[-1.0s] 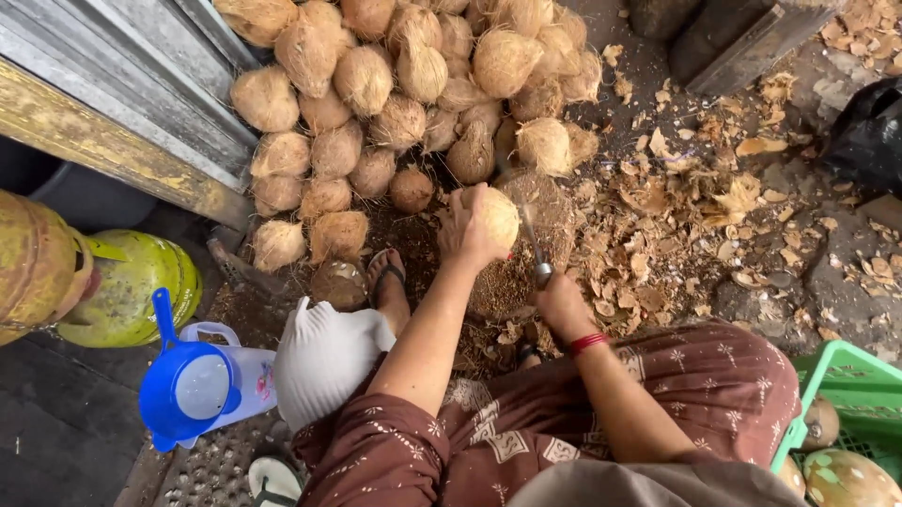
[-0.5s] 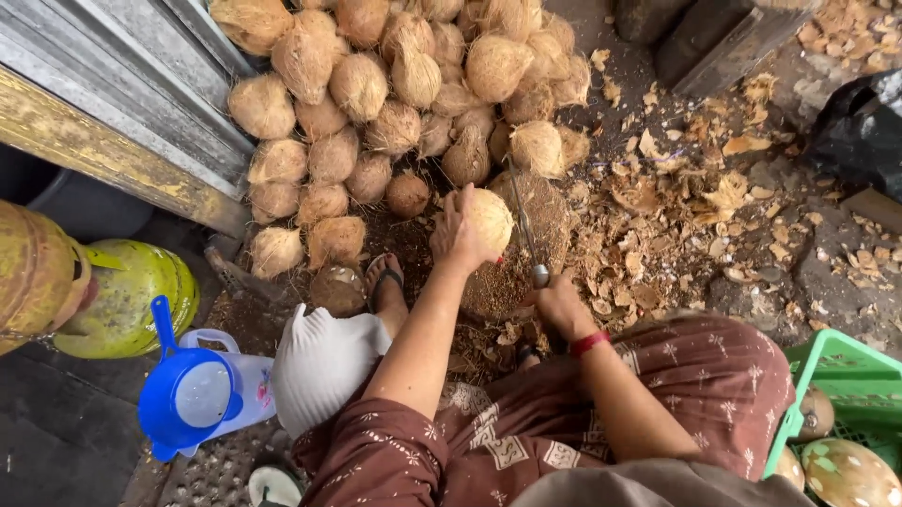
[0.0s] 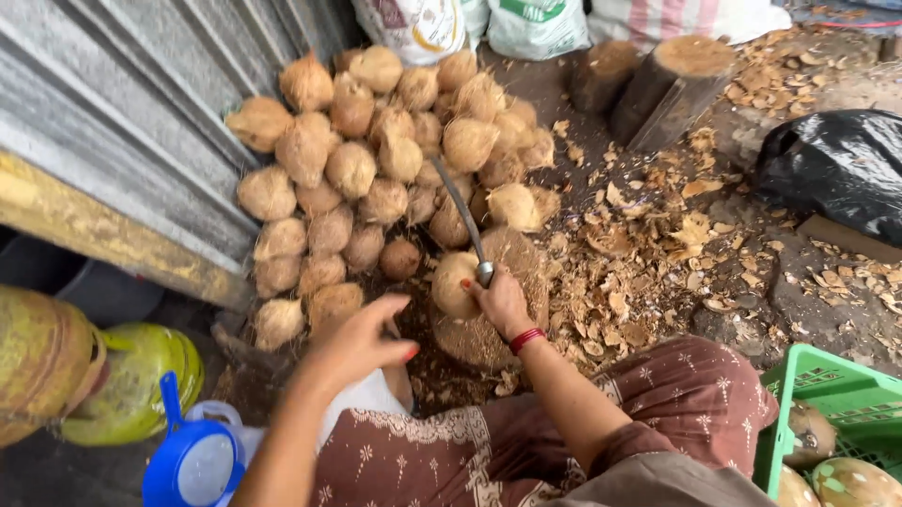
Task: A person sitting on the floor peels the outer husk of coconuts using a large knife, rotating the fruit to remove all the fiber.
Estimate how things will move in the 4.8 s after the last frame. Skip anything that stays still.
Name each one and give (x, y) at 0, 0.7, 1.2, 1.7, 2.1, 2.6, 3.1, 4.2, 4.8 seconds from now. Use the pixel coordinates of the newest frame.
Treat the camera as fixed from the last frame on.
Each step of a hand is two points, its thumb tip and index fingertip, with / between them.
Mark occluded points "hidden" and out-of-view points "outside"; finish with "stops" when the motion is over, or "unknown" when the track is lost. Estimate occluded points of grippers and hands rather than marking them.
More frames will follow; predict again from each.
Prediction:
pale husked coconut: (458, 283) (458, 283) (435, 238) (419, 241) (422, 229) (437, 239) (445, 236) stops
large curved knife: (464, 218) (454, 234) (488, 201) (462, 243) (527, 242) (511, 174) (556, 180) (465, 225) (518, 187)
left hand: (405, 358)/(402, 308) (242, 371)/(242, 383) (438, 228)/(407, 241) (447, 250)/(416, 231) (446, 248)/(406, 195) (449, 270)/(431, 211) (456, 264)/(437, 211) stops
right hand: (466, 285)/(483, 278) (443, 286)/(462, 283) (469, 248)/(477, 245) (475, 310)/(475, 298) (514, 291)/(522, 285) (489, 265)/(499, 254) (485, 259)/(494, 255) (471, 289)/(475, 280) (482, 270)/(492, 265)

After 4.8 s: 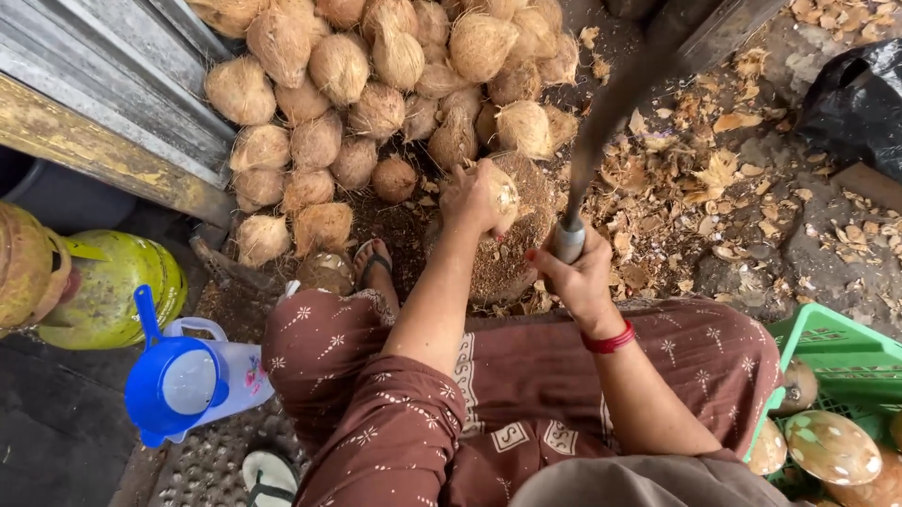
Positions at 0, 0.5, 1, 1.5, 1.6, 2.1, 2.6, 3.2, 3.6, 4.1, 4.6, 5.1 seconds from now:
pale husked coconut: (490, 197) (488, 205) (474, 210) (473, 208) (476, 205) (471, 206) (470, 204) (471, 208) (475, 210) (474, 214) (474, 209) (468, 207)
large curved knife: (589, 155) (588, 182) (499, 211) (506, 199) (508, 190) (508, 204) (498, 194) (530, 195) (526, 198) (545, 211) (505, 217) (516, 187)
left hand: (493, 232)/(485, 171) (496, 231)/(489, 172) (489, 236)/(466, 180) stops
right hand: (530, 253)/(543, 248) (527, 256)/(536, 253) (506, 284)/(509, 276) (504, 274)/(510, 268) (504, 267)/(509, 256) (505, 269)/(513, 265) (500, 279)/(510, 267) (502, 259)/(512, 245) (502, 270)/(512, 258) (502, 273)/(511, 268) (509, 282)/(513, 272) (510, 250)/(515, 240)

